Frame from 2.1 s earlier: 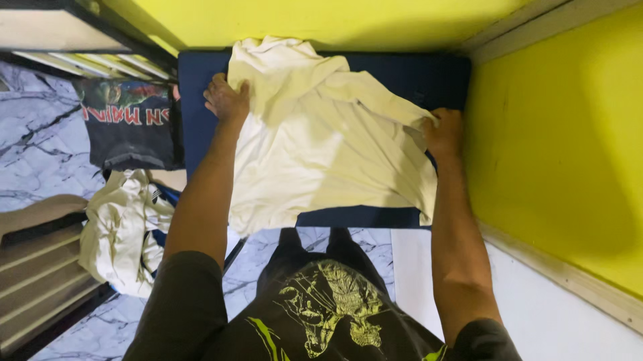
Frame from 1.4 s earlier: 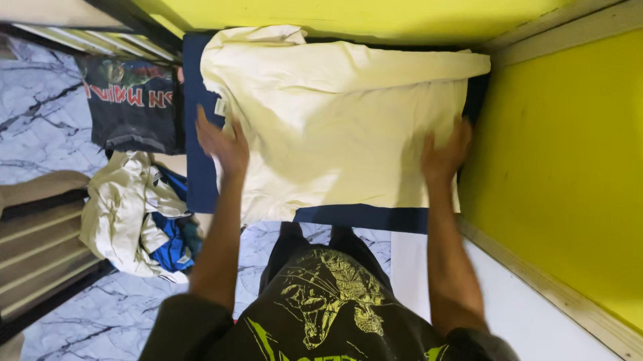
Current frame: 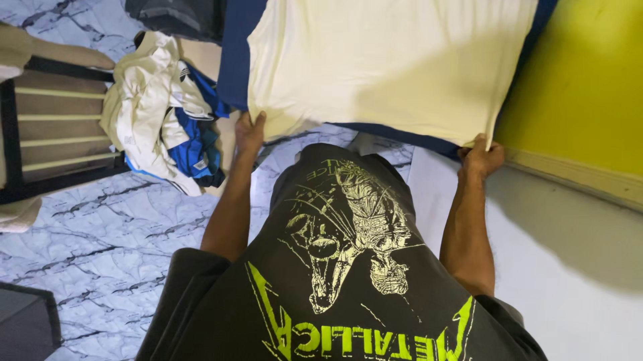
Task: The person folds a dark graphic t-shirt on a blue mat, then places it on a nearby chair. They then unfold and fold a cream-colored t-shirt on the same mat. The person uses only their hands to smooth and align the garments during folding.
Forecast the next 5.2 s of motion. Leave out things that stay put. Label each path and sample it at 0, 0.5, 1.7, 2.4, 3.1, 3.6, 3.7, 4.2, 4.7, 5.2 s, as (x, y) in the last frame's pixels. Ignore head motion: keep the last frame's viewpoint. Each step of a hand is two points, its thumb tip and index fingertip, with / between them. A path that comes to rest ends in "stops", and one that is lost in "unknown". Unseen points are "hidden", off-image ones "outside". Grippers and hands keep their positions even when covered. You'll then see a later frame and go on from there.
cream t-shirt: (387, 50) (389, 42) (379, 67) (384, 78) (378, 76) (380, 72) (379, 66) (381, 37) (381, 17) (386, 19)
left hand: (263, 112)/(258, 109) (259, 109)/(245, 104) (282, 105)/(265, 105) (279, 118)/(278, 120) (261, 126)/(256, 119) (260, 91)/(258, 76) (262, 87)/(258, 66) outside (249, 50)/(243, 49) (251, 40)/(231, 30)
right hand: (482, 133)/(484, 140) (478, 131)/(486, 130) (472, 130)/(465, 135) (482, 151)/(479, 152) (486, 141)/(494, 144) (494, 131)/(492, 122) (502, 116)/(502, 115) (514, 61)/(528, 56) (492, 75)/(499, 79) (500, 73)/(520, 78)

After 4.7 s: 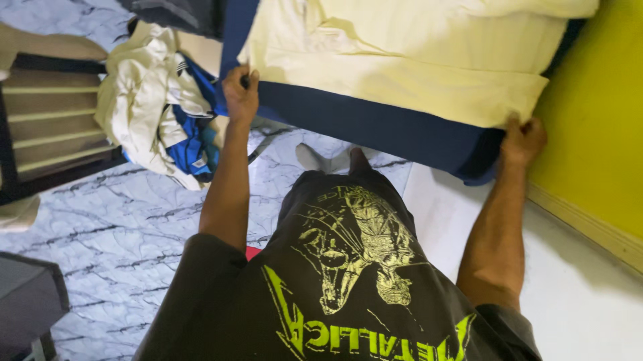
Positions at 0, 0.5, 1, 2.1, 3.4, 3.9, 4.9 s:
cream t-shirt: (402, 45) (407, 49) (396, 52) (371, 91) (417, 113) (404, 114) (401, 127)
left hand: (257, 71)/(251, 69) (260, 59)/(239, 48) (298, 117)/(276, 91) (218, 92)/(208, 88) (290, 137)/(255, 106) (289, 141)/(258, 105) (259, 145)/(257, 143)
right hand: (514, 114)/(521, 118) (522, 115)/(543, 123) (407, 138)/(433, 125) (470, 172)/(465, 170) (336, 107)/(339, 97) (364, 121)/(371, 111) (364, 130)/(371, 131)

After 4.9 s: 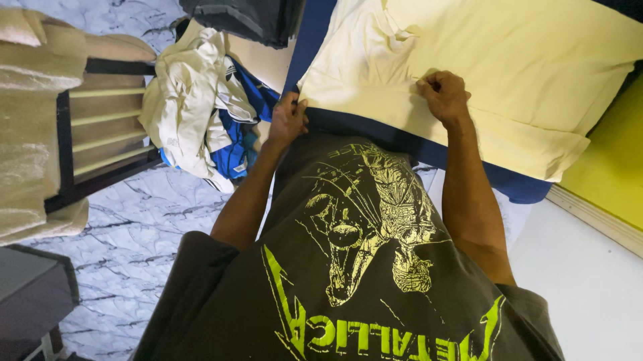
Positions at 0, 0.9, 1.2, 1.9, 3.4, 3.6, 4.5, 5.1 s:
cream t-shirt: (467, 70) (460, 83) (463, 82) (444, 72) (449, 73) (449, 72) (452, 54) (461, 50)
left hand: (307, 101)/(304, 101) (295, 98)/(265, 91) (326, 100)/(314, 83) (355, 118)/(335, 79) (358, 122)/(339, 81) (357, 122)/(339, 81) (480, 161)/(526, 123) (439, 101)/(460, 76)
right hand: (419, 83)/(426, 85) (483, 145)/(506, 142) (510, 163)/(536, 170) (536, 163)/(529, 163) (545, 133)/(541, 135) (529, 141)/(541, 140) (525, 149)/(527, 152) (490, 131)/(520, 116)

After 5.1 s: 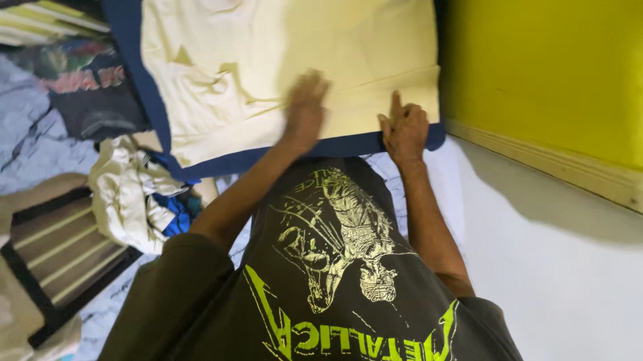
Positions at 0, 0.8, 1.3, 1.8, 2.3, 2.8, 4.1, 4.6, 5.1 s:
cream t-shirt: (296, 68) (300, 64) (305, 70) (318, 66) (333, 61) (320, 65) (335, 73) (326, 75) (324, 74)
left hand: (324, 111)/(327, 82) (250, 87)/(245, 80) (204, 86)/(177, 67) (220, 80)/(205, 70) (216, 71)/(214, 69) (210, 72)/(206, 66) (219, 110)/(216, 114) (252, 147)/(236, 120) (197, 157)/(195, 146)
right hand: (381, 117)/(396, 92) (313, 129)/(305, 101) (315, 141)/(309, 98) (273, 97)/(273, 69) (277, 67)/(284, 66) (269, 75)/(269, 64) (285, 113)/(292, 118) (260, 134)/(250, 109) (262, 130)/(249, 98)

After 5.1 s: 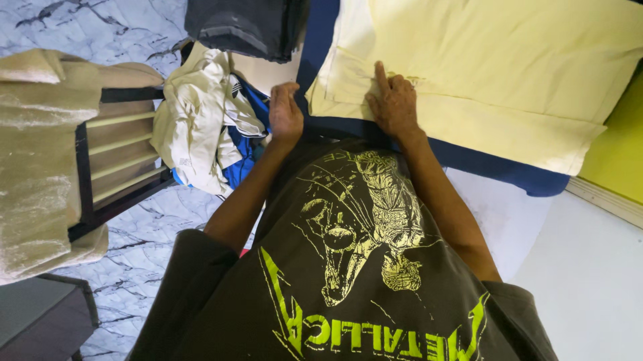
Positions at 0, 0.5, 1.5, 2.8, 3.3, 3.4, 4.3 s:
cream t-shirt: (470, 70) (480, 77) (438, 71) (424, 77) (442, 82) stops
left hand: (292, 99)/(296, 87) (325, 112)/(316, 112) (340, 100)/(316, 64) (454, 195)/(464, 176) (389, 102)/(398, 88) (388, 99)/(392, 93) (399, 97)/(404, 91)
right hand: (369, 99)/(380, 62) (354, 110)/(357, 75) (441, 119)/(486, 122) (432, 124)/(470, 106) (417, 136)/(431, 113) stops

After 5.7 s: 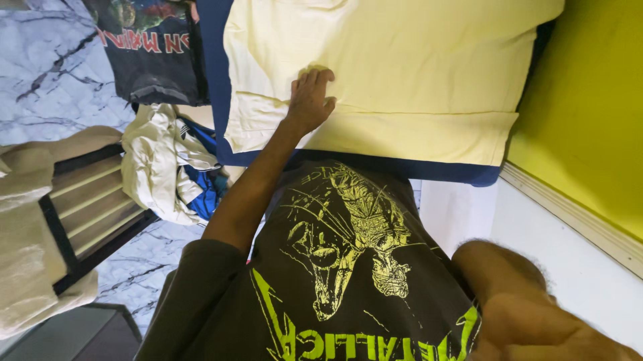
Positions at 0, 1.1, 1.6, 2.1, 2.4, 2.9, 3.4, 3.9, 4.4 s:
cream t-shirt: (380, 78) (371, 55) (374, 55) (375, 58) (372, 89) (366, 114) stops
left hand: (333, 101)/(332, 78) outside outside outside (235, 68)/(236, 55) (255, 117)/(255, 102) (275, 113)/(259, 97) (233, 143)/(244, 137) (213, 116)/(219, 103)
right hand: (476, 229)/(499, 212) outside outside (572, 4)/outside (548, 66)/(545, 62) (509, 111)/(507, 99) (499, 117)/(497, 107) (499, 122)/(496, 110) (484, 115)/(486, 98)

